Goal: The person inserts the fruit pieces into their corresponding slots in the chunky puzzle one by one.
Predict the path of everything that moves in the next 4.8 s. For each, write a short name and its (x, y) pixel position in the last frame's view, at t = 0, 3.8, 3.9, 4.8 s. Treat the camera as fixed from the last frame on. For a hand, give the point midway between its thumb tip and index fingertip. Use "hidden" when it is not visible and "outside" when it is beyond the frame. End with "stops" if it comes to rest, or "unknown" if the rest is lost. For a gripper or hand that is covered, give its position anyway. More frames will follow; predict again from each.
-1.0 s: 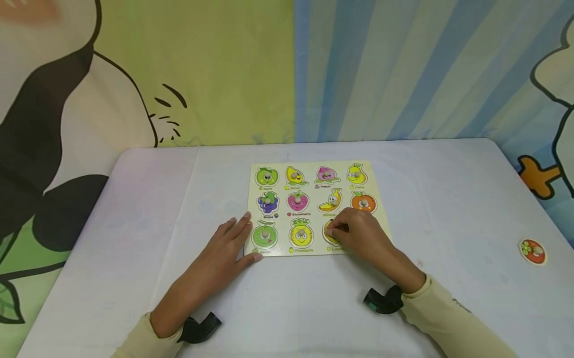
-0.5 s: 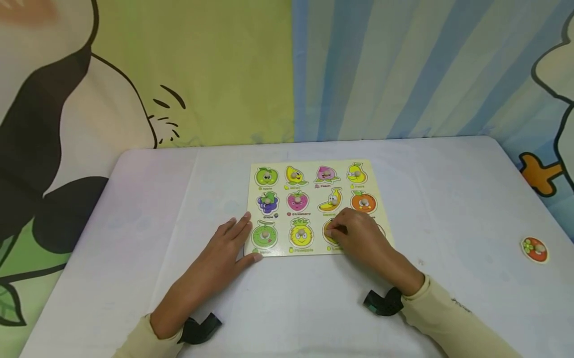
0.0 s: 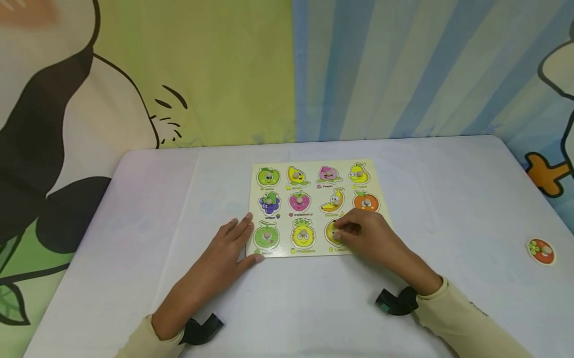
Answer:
red-orange persimmon puzzle piece: (541, 251) hidden (510, 233) (447, 225)

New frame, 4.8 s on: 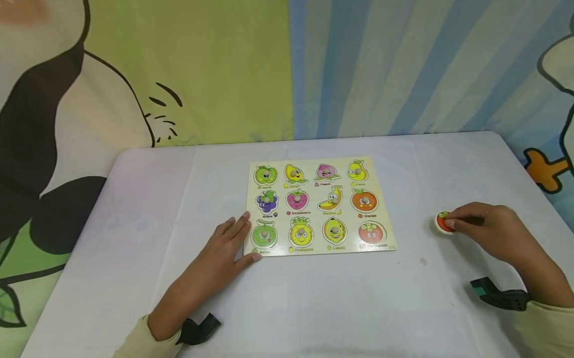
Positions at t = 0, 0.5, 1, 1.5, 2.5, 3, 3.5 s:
red-orange persimmon puzzle piece: (446, 223) (400, 229) (377, 233) stops
right hand: (448, 222) (403, 231) (378, 234) (368, 233) stops

